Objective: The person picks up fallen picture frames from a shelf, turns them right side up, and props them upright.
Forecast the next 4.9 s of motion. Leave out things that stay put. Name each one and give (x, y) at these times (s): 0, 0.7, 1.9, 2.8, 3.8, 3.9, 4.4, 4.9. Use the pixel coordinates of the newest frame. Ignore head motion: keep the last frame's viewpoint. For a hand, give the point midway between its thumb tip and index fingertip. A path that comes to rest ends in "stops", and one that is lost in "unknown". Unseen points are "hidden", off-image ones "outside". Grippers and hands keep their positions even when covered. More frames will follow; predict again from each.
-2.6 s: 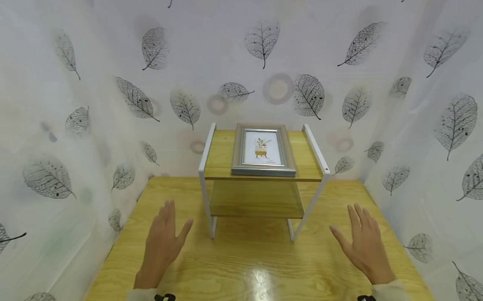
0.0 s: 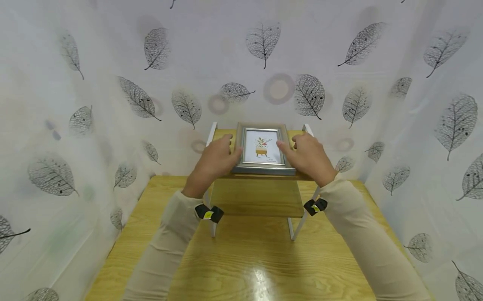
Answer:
silver picture frame with plant print: (263, 148) (264, 148) (265, 140) (266, 130) (269, 124) stops
left hand: (237, 142) (239, 145) (240, 139) (241, 137) (240, 136) (240, 135) stops
right hand: (286, 149) (289, 151) (288, 141) (292, 130) (296, 127) stops

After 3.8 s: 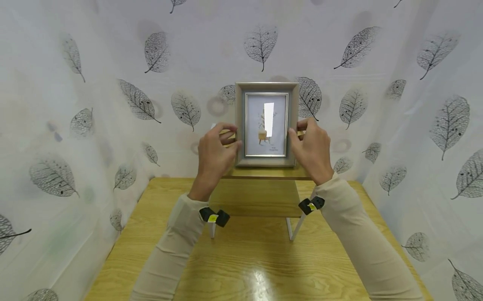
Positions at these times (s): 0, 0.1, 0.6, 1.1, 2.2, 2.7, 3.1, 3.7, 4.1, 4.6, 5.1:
right hand: (293, 128) (293, 128) (294, 127) (294, 128) (287, 92) (252, 81) (240, 85) (232, 90) (232, 90) (236, 90) (237, 90)

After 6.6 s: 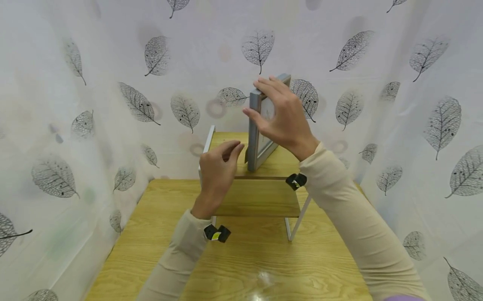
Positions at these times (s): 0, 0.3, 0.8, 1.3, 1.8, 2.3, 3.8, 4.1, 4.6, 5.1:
left hand: (241, 143) (241, 146) (243, 147) (251, 149) (259, 151) (263, 154) (239, 152) (238, 150) stops
right hand: (249, 97) (250, 96) (251, 96) (256, 97) (262, 99) (267, 100) (245, 101) (241, 101) (236, 102) (235, 102)

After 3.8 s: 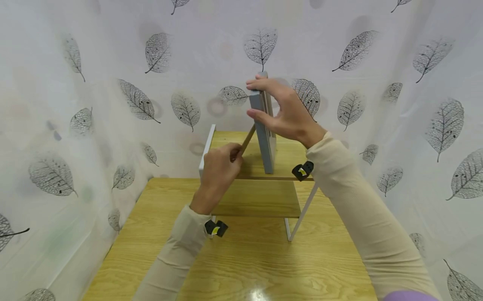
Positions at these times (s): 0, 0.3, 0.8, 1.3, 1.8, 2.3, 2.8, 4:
left hand: (241, 151) (240, 149) (239, 149) (240, 147) (264, 148) (264, 147) (260, 145) (247, 139)
right hand: (248, 100) (244, 101) (238, 101) (238, 101) (242, 98) (253, 91) (254, 85) (273, 87)

